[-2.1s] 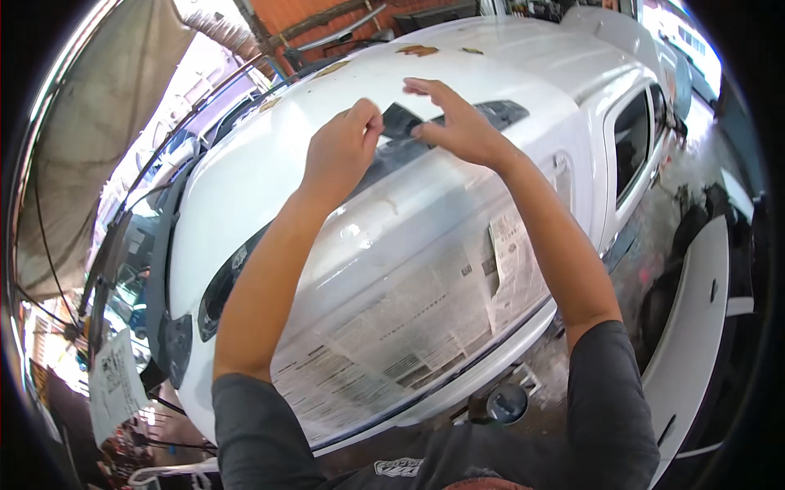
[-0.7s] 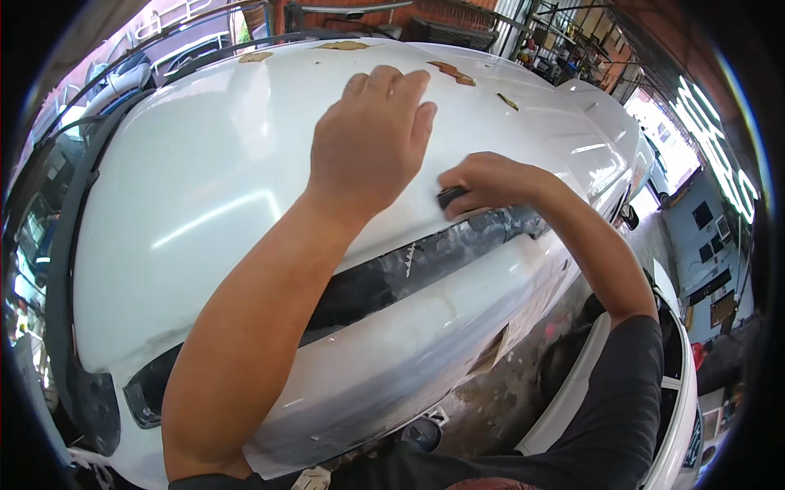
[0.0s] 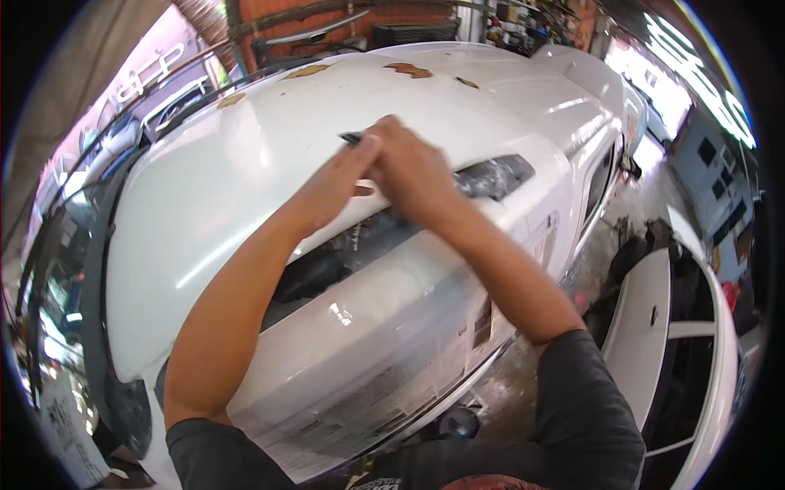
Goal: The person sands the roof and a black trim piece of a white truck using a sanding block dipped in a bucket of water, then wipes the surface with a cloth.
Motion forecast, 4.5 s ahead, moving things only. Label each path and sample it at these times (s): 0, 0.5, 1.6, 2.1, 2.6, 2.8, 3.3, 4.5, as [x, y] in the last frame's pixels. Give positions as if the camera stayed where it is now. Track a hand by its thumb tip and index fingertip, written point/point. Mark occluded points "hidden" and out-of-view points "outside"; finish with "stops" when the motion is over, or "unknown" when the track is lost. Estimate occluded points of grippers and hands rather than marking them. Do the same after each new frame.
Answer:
small black sanding pad: [352, 138] [341, 188] [333, 188] [428, 141] [424, 140] [443, 133] [419, 150] hidden
left hand: [380, 145]/[389, 157] [343, 201]/[342, 193] [340, 202]/[340, 191] [427, 144]/[420, 138] [428, 148]/[424, 138] [445, 144]/[438, 132] [419, 161]/[413, 151] [406, 125]/[400, 136]
right hand: [371, 164]/[369, 140] [487, 166]/[504, 155] [500, 161]/[523, 153] [496, 156]/[518, 147] [495, 159]/[516, 150] [493, 157]/[514, 146] [505, 162]/[524, 153] [509, 160]/[529, 146]

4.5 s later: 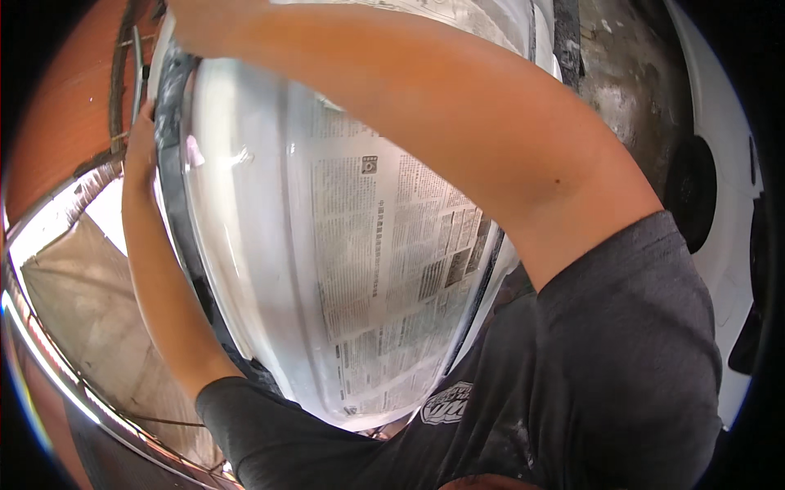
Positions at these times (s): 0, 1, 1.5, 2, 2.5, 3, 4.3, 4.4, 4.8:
small black sanding pad: hidden [197, 323] [194, 317] [195, 321] [203, 356] [235, 305] [205, 109] [206, 95] [209, 95]
left hand: [155, 103]/[172, 100] [189, 336]/[195, 323] [185, 332]/[195, 315] [187, 336]/[194, 318] [197, 368]/[203, 350] [218, 343]/[244, 303] [212, 345]/[222, 339] [216, 353]/[226, 347] [213, 344]/[223, 338]
right hand: [180, 13]/outside [213, 208]/[196, 163] [265, 344]/[254, 316] [216, 151]/[225, 123] [280, 356]/[256, 345] [254, 290]/[226, 305] [253, 216]/[233, 224] [220, 98]/[213, 99] [273, 301]/[259, 305]

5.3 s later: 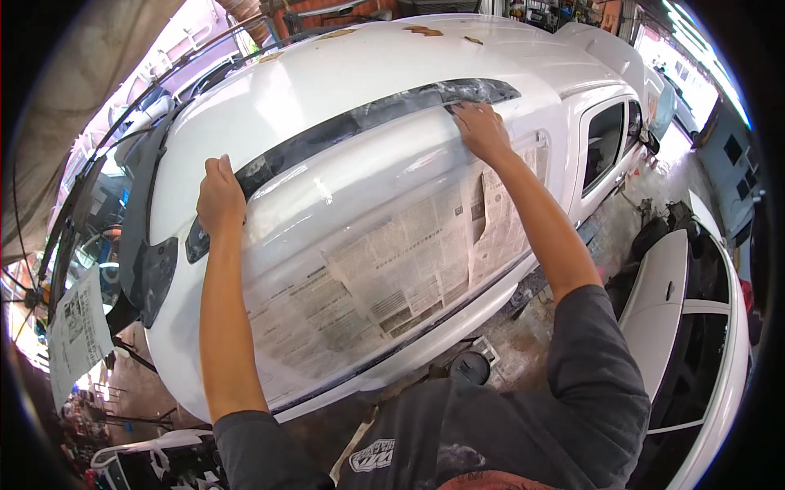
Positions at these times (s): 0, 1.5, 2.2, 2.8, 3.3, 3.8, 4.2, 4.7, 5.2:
small black sanding pad: [451, 109] [274, 220] [341, 173] [302, 194] [269, 213] [276, 213] [284, 216] [459, 124] [465, 119]
left hand: [224, 159]/[221, 169] [228, 156]/[225, 165] [223, 161]/[220, 170] [230, 158]/[226, 168] [232, 157]/[228, 167] [235, 154]/[231, 165] [238, 152]/[236, 162] [247, 144]/[243, 152] [234, 150]/[231, 158]
right hand: [460, 119]/[458, 110] [292, 231]/[280, 218] [351, 184]/[340, 178] [312, 217]/[301, 208] [284, 216]/[273, 214] [281, 246]/[268, 208] [293, 238]/[281, 210] [462, 130]/[457, 122] [470, 131]/[464, 121]

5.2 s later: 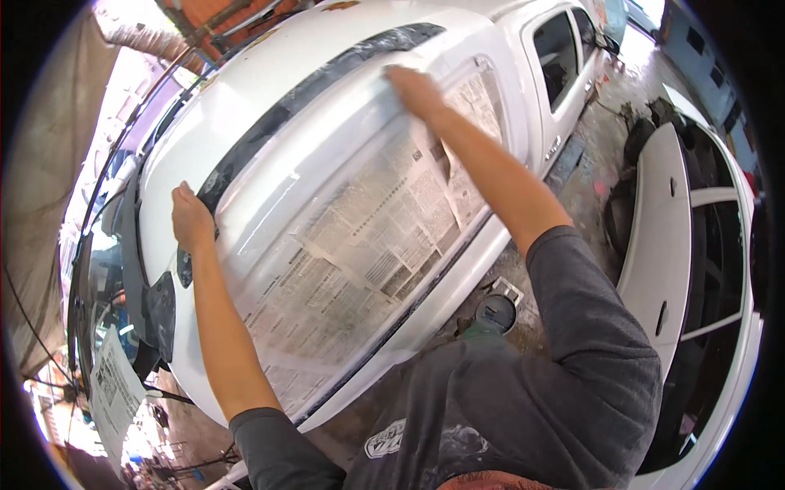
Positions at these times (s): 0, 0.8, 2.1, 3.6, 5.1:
small black sanding pad: [386, 73] hidden [445, 17] stops
left hand: [185, 184]/[187, 191] [186, 181]/[190, 189] [156, 222]/[160, 224] [449, 346]/[450, 351] [511, 321]/[508, 331]
right hand: [394, 82]/[386, 75] [417, 70]/[407, 57] [473, 30]/[471, 21] [489, 327]/[490, 325] [519, 313]/[513, 316]

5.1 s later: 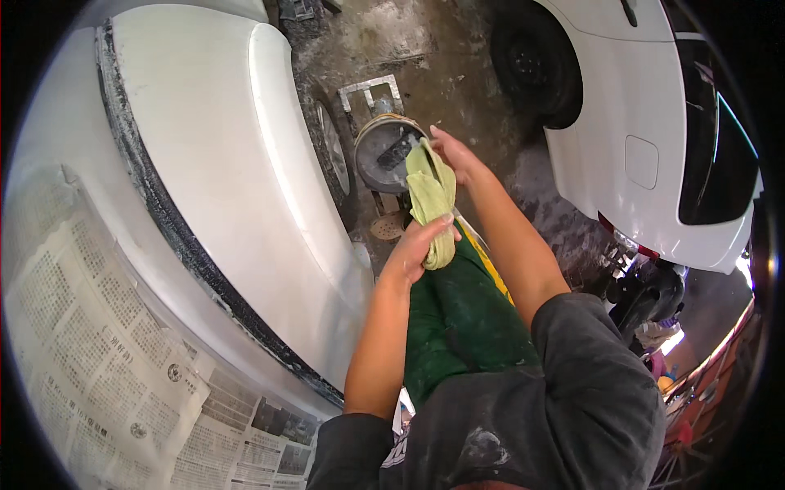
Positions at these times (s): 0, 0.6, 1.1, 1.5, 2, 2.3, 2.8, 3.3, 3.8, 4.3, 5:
light green cloth: [430, 202] [423, 184] [545, 232] [440, 96] [679, 289] hidden [725, 126] [580, 86] hidden [319, 437] outside
left hand: [438, 209]/[445, 214] [437, 181]/[449, 176] [522, 262]/[581, 219] [458, 121]/[432, 101] [709, 317]/[670, 288] unknown
right hand: [423, 135]/[417, 144] [491, 181]/[485, 163] [605, 139]/[561, 112] [418, 58]/[438, 56] unknown

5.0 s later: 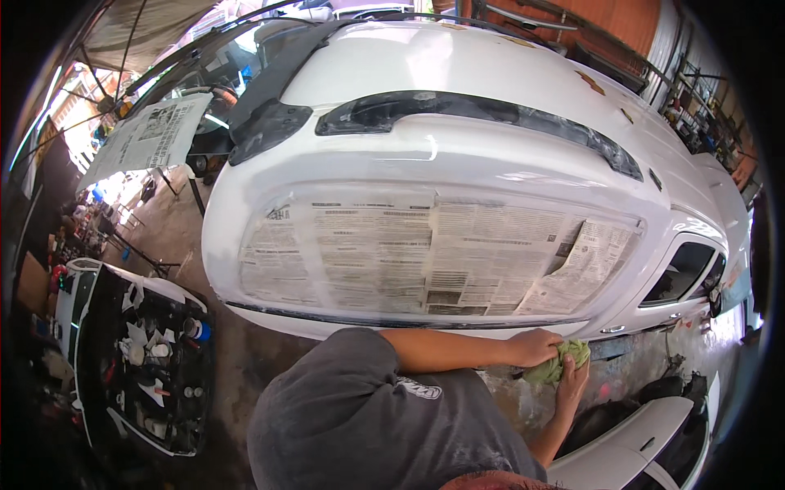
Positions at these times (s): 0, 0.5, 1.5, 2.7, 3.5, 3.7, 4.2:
light green cloth: [561, 360] [542, 400] [508, 361] [457, 371] [487, 282] [523, 288] [562, 181]
left hand: [553, 354]/[558, 348] [476, 334]/[485, 329] [453, 316]/[468, 312] [386, 337]/[386, 327] [498, 307]/[503, 286] [542, 358]/[566, 322] [427, 332]/[431, 317]
right hand: [569, 354]/[576, 345] [580, 362]/[576, 367] [587, 341]/[580, 334] [528, 400]/[516, 389] [508, 323]/[499, 313] [542, 281]/[532, 267] [562, 168]/[571, 158]

